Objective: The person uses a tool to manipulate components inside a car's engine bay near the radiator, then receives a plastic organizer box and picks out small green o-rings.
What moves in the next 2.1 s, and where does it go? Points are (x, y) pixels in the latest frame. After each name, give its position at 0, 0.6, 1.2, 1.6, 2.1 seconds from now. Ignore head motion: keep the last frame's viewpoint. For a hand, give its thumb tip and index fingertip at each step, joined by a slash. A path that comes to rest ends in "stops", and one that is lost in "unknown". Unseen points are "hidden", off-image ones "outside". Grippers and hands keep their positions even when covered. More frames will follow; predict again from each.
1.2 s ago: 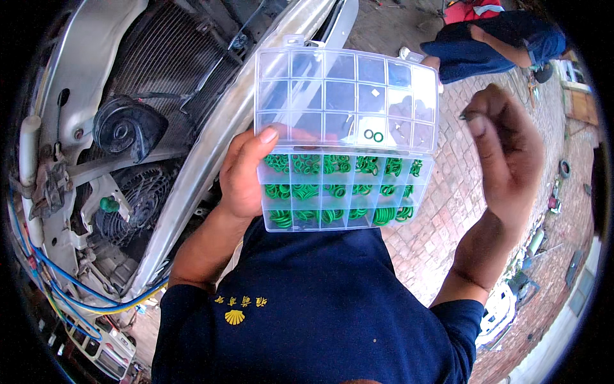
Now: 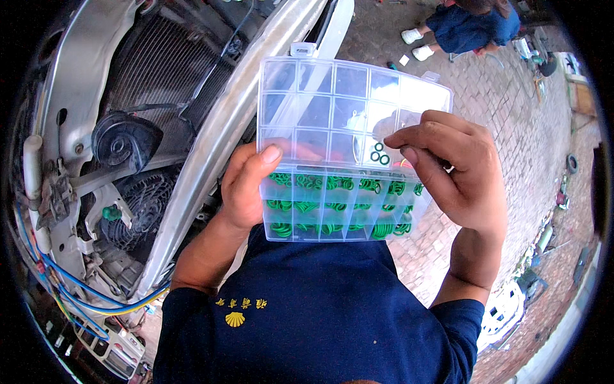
small green o-ring: (379, 147) (375, 150) (375, 149) (373, 149) (378, 159)
small green o-ring: (375, 156) (371, 159) (372, 156) (371, 162) (375, 171)
right hand: (412, 151)/(399, 142) (418, 188)/(405, 167) (403, 193)/(390, 166) (441, 183)/(442, 168) (440, 186)/(444, 174)

